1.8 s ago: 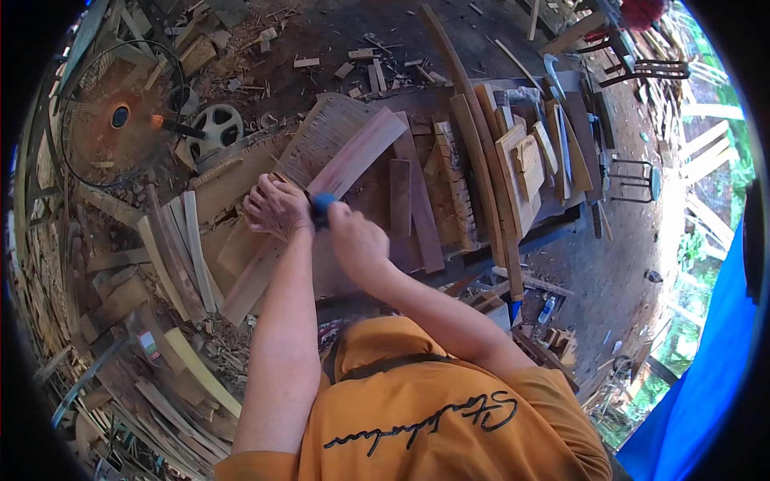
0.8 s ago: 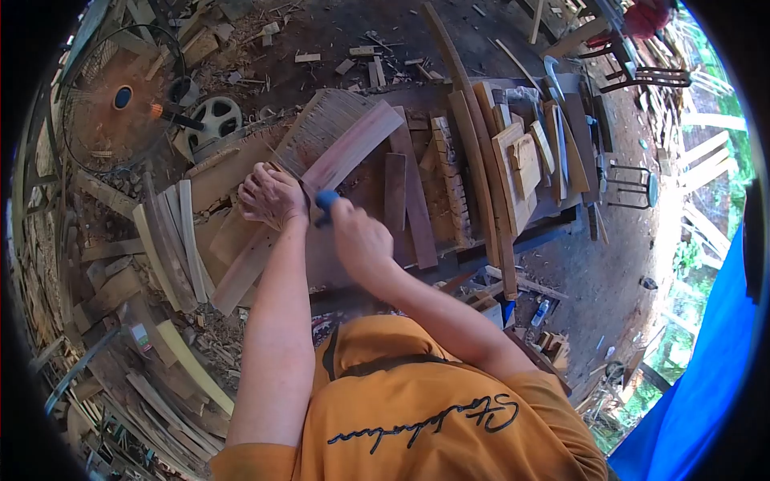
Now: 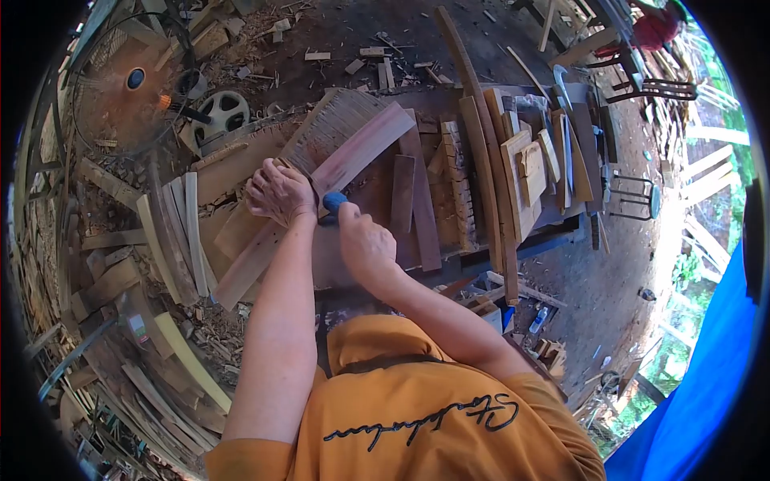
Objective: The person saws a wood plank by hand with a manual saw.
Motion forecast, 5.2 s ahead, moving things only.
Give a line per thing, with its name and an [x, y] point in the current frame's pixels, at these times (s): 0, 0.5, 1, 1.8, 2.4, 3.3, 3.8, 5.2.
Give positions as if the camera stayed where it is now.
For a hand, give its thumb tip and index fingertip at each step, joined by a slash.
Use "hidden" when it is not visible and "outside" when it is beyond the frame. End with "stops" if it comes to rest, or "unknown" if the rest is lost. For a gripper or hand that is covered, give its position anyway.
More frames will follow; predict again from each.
blue-handled saw: [330, 200] [336, 202] [317, 189] [391, 215] [336, 204] [321, 190] [334, 199] [343, 210]
right hand: [355, 231]/[361, 218] [362, 233]/[367, 221] [342, 213]/[346, 206] [410, 268]/[422, 250] [363, 244]/[367, 214] [349, 222]/[352, 203] [359, 227]/[360, 211] [371, 244]/[374, 232]

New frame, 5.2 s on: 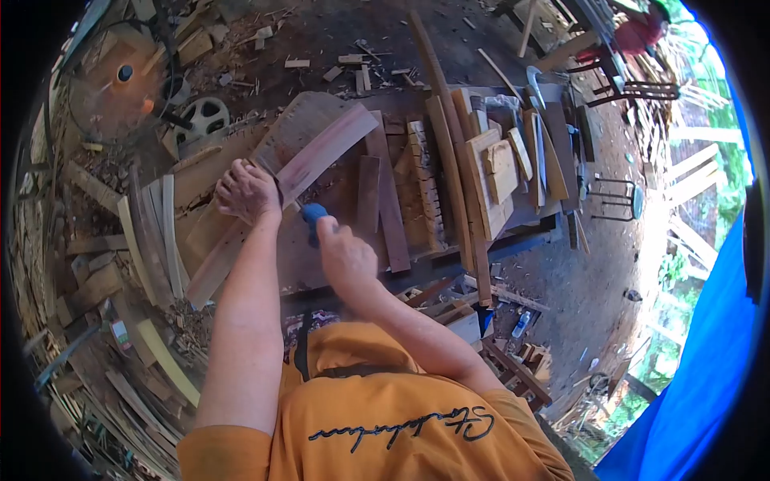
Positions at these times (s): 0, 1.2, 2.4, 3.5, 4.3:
blue-handled saw: [306, 208] [412, 215] stops
long saw with white and black handle: hidden [573, 144] [573, 144] [592, 134] [357, 146]
long reddish wood plank: [277, 192] [278, 186] [267, 182] [265, 181] [238, 207]
left hand: [249, 166]/[241, 165] [251, 163]/[238, 165] [246, 163]/[228, 164] [238, 161]/[227, 157] [235, 189]/[228, 195]
right hand: [332, 241]/[335, 229] [542, 235]/[544, 237] [548, 212]/[556, 198] [595, 172]/[602, 174] [394, 250]/[401, 245]

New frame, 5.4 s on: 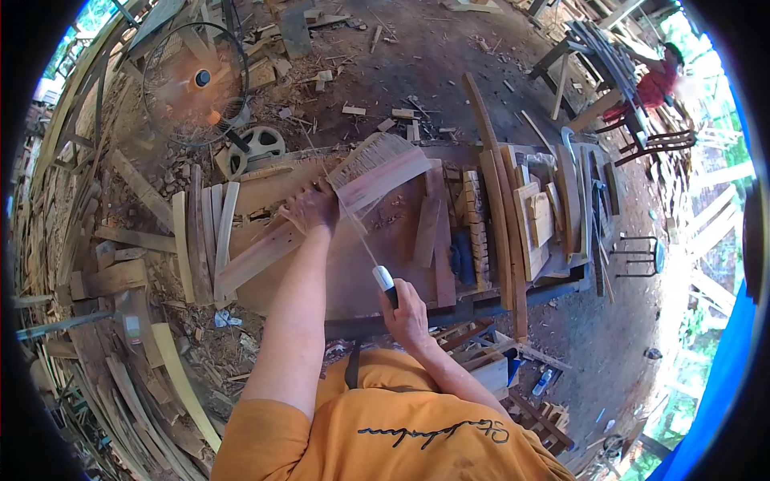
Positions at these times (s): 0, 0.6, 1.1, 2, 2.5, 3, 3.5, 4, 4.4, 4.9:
long saw with white and black handle: [355, 226] [353, 215] [350, 211] [349, 196] [350, 204] [350, 209] [356, 220] [350, 205] [405, 296] [363, 234]
right hand: [383, 295]/[394, 287] [383, 301]/[393, 285] [378, 291]/[386, 276] [373, 278]/[380, 261] [374, 280]/[384, 267] [377, 287]/[384, 275] [381, 304]/[390, 289] [372, 278]/[380, 263] [407, 327]/[413, 320] [393, 312]/[404, 302]

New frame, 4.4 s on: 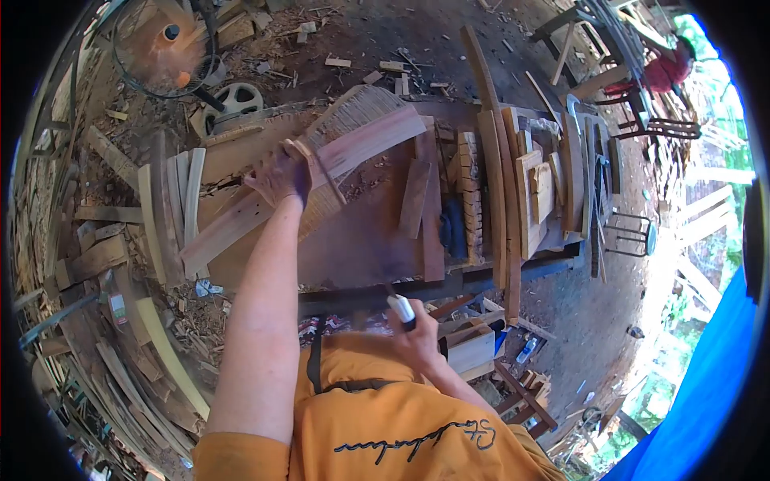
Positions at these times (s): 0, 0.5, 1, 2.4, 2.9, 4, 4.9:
long saw with white and black handle: [387, 286] [338, 209] [319, 179] [339, 210] [347, 210] [315, 167] [320, 178]
right hand: [390, 313]/[397, 306] [374, 297]/[387, 286] [359, 267]/[369, 252] [365, 279]/[375, 275] [380, 291]/[387, 286] [352, 250]/[361, 239] [357, 261]/[364, 247]

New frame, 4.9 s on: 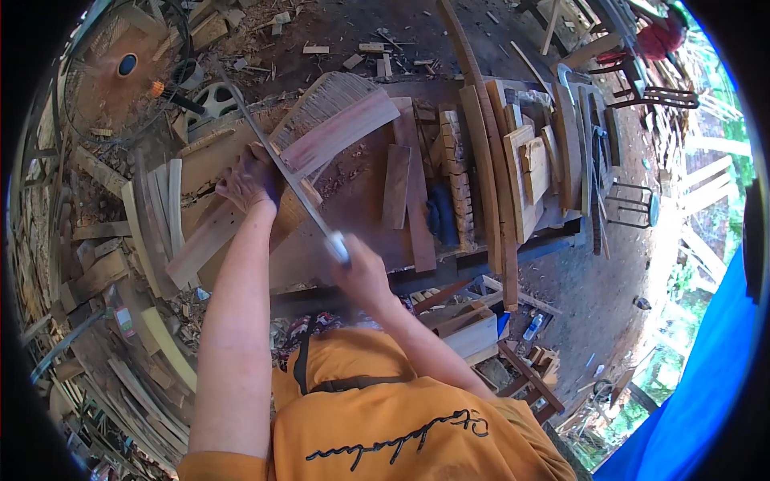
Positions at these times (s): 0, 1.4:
long saw with white and black handle: [290, 178] [353, 268]
right hand: [337, 261]/[343, 246] [350, 284]/[359, 282]

